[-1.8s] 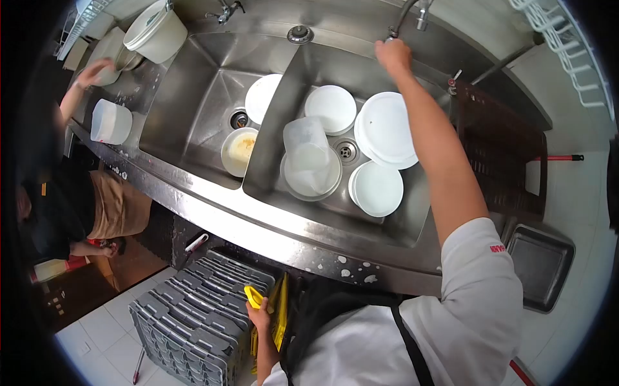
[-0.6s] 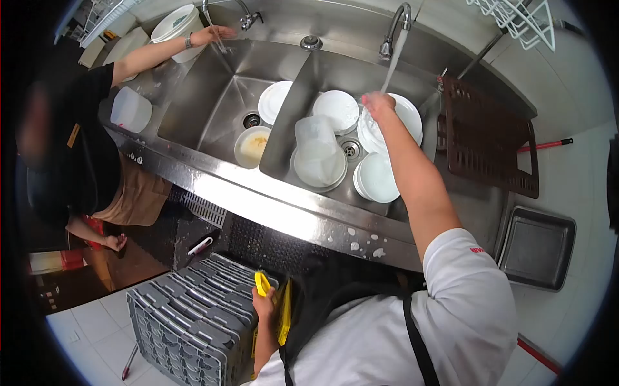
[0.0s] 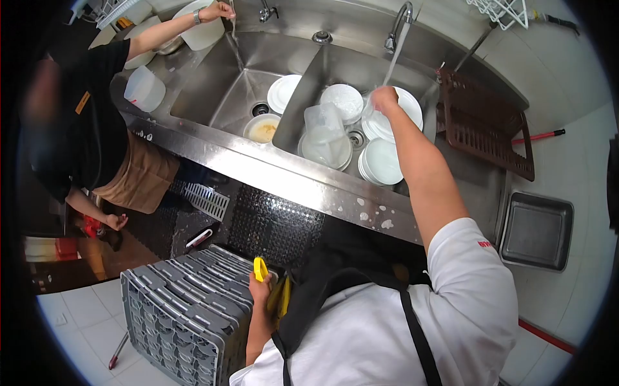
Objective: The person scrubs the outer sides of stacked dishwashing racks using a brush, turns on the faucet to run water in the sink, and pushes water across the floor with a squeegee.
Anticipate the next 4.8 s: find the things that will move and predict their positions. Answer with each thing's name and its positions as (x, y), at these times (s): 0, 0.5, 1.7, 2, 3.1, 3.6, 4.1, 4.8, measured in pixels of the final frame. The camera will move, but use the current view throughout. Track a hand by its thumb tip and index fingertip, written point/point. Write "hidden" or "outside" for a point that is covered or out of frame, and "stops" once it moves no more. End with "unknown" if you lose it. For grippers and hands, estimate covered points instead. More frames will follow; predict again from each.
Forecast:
yellow scrub brush: (260, 269) (250, 277) (265, 284) (268, 288) (273, 275) (279, 281) stops
round metal drain stopper: (322, 38) (317, 35) (352, 123) (347, 129) hidden (353, 143) stops
left hand: (270, 275)/(258, 272) (260, 280)/(249, 280) (275, 288)/(264, 286) (277, 291)/(267, 289) (283, 277)/(272, 274) (289, 283)/(278, 281) stops
right hand: (373, 99)/(374, 100) (313, 38)/(319, 31) (351, 126)/(354, 116) (350, 124)/(350, 123) (348, 136)/(347, 132) (355, 138)/(356, 139) stops

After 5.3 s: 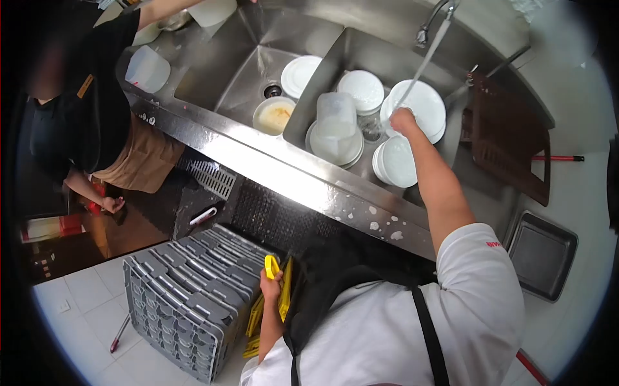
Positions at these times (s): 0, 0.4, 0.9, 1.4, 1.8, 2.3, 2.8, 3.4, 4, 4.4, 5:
yellow scrub brush: (272, 267) (272, 272) (271, 270) (270, 274) (255, 260) (227, 245) (226, 226) (201, 189) (190, 143) (129, 67) (140, 65)
chrome gooseneck faucet: (437, 9) (440, 4) outside stops
left hand: (280, 272)/(269, 269) (281, 278)/(271, 274) (280, 275)/(269, 273) (279, 277)/(268, 275) (255, 254)/(255, 253) (220, 242)/(222, 235) (210, 242)/(219, 218) (182, 258)/(179, 247) (168, 240)/(162, 240) (148, 268)/(133, 275) (164, 265)/(140, 278)
right hand: (396, 122)/(395, 121) (460, 12)/(468, 16) outside (364, 100)/(391, 89) (344, 142)/(364, 119) (274, 180)/(272, 165) (232, 245)/(223, 212) (196, 196)/(206, 172) (185, 143)/(194, 128) (133, 75)/(129, 59) (140, 63)/(139, 63)

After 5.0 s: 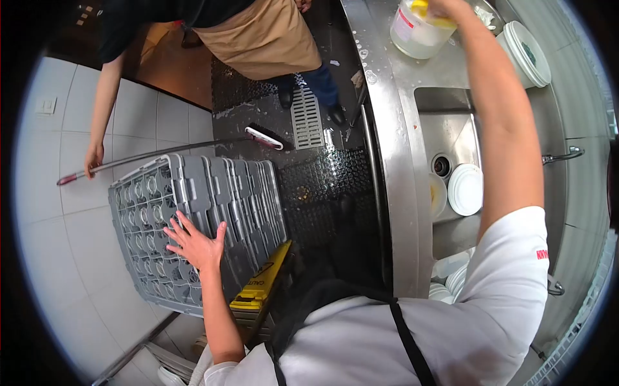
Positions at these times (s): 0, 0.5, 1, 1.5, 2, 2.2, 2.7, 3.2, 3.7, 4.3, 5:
yellow scrub brush: (428, 12) (441, 57) (235, 217) (186, 180) (187, 189) (183, 167) (185, 180) (202, 233) (200, 237) (216, 281) (221, 299)
left hand: (222, 224)/(177, 212) (220, 230)/(173, 218) (195, 233)/(174, 216) stops
right hand: (433, 14)/(428, 8) (442, 51)/(443, 49) (233, 224)/(246, 204) (181, 186)/(193, 156) (181, 191)/(192, 156) (176, 173)/(189, 141) (180, 188)/(192, 157) (195, 239)/(205, 210) (197, 243)/(205, 215) (212, 289)/(221, 261) (216, 303)/(225, 280)

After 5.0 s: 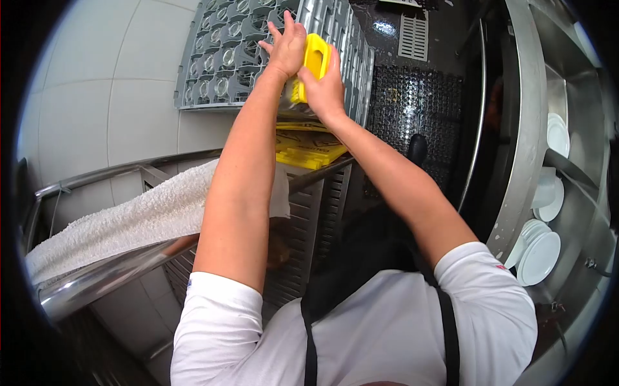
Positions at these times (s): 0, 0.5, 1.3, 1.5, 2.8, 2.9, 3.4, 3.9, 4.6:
yellow scrub brush: (310, 69) (310, 98) (329, 121) (329, 96) (336, 79) (334, 97) (338, 47) (341, 12) (344, 6)
right hand: (301, 68)/(331, 45) (300, 104)/(332, 76) (322, 122)/(346, 102) (324, 97)/(345, 80) (328, 88)/(348, 62) (326, 104)/(347, 78) (330, 55)/(353, 35) (334, 16)/(353, 3) (338, 8)/outside

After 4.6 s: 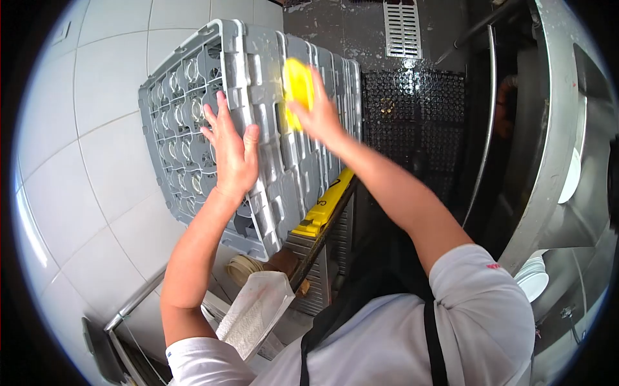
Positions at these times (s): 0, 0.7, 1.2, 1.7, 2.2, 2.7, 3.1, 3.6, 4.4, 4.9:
yellow scrub brush: (298, 94) (319, 134) (318, 35) (320, 72) (337, 178) (330, 159) (385, 184) (401, 248) (258, 124) (253, 126)
left hand: (256, 125)/(220, 95) (259, 123)/(220, 95) (258, 124)/(221, 95) (247, 122)/(219, 100) (250, 123)/(219, 100) (250, 119)/(220, 95) (300, 150)/(264, 118) (420, 265)/(416, 220) (274, 149)/(243, 102) (271, 147)/(237, 101)
right hand: (291, 100)/(312, 66) (312, 140)/(330, 108) (308, 38)/(329, 16) (311, 76)/(332, 53) (332, 185)/(345, 159) (326, 161)/(342, 140) (366, 200)/(420, 170) (501, 324)/(523, 308) unknown

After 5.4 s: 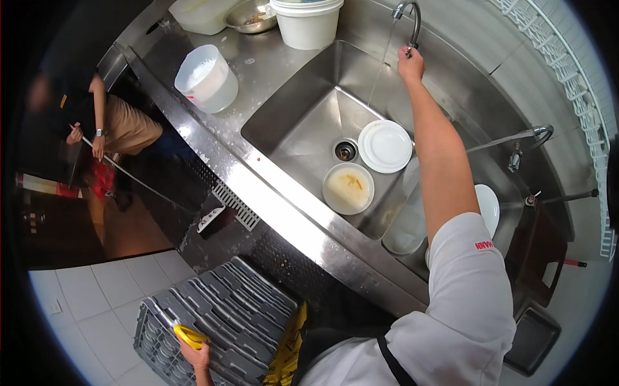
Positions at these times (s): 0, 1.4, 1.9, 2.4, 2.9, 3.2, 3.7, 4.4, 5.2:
yellow scrub brush: (190, 336) (186, 336) (202, 317) (190, 313) (184, 298) (209, 326) (193, 308) (178, 313) (150, 288)
left hand: (204, 341)/(176, 331) (203, 341)/(180, 332) (192, 328)/(201, 310) (166, 318)/(149, 312) stops
right hand: (400, 49)/(403, 49) (353, 177)/(359, 160) (201, 333)/(196, 304) (187, 321)/(189, 305) (180, 300)/(183, 296) (207, 328)/(206, 319) (191, 312)/(193, 306) (176, 317)/(177, 308) (148, 288)/(153, 281)

